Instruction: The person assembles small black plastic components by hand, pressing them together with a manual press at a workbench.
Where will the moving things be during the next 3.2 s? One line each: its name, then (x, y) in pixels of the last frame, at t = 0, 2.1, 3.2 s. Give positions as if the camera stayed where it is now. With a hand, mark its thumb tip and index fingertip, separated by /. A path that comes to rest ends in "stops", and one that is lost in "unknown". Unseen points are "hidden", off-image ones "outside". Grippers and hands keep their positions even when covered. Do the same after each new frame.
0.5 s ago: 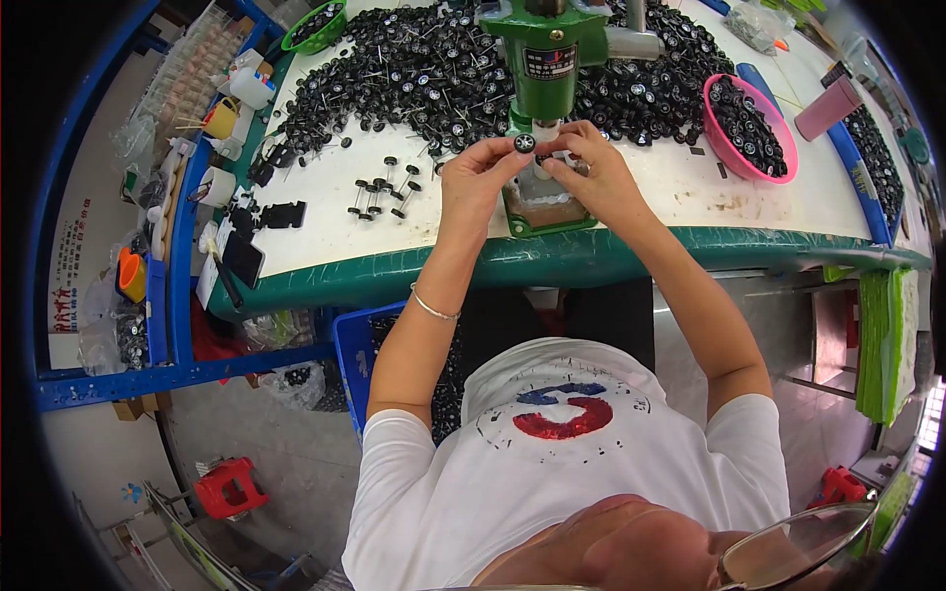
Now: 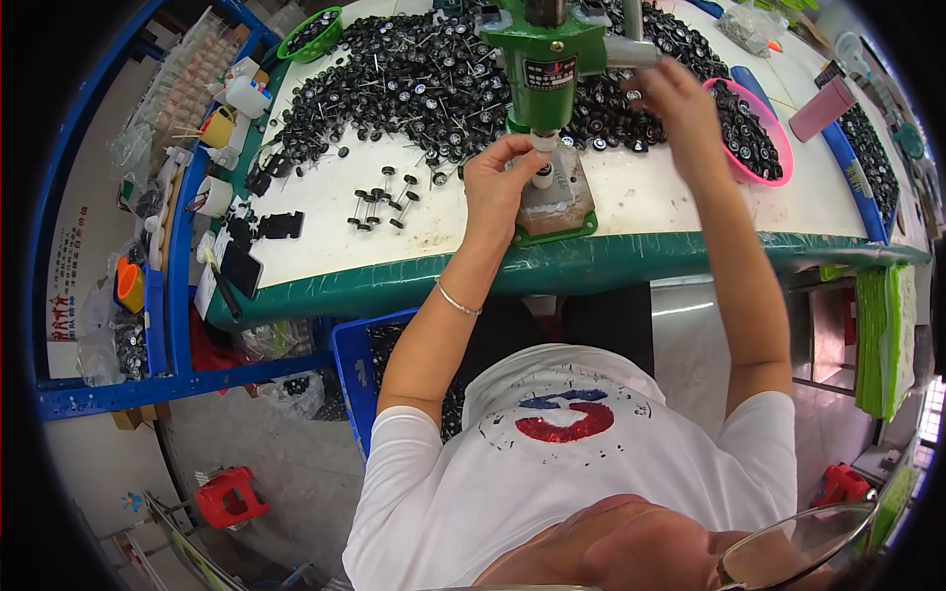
left hand: (546, 156)/(545, 146) (546, 157)/(546, 150) (449, 172)/(439, 169)

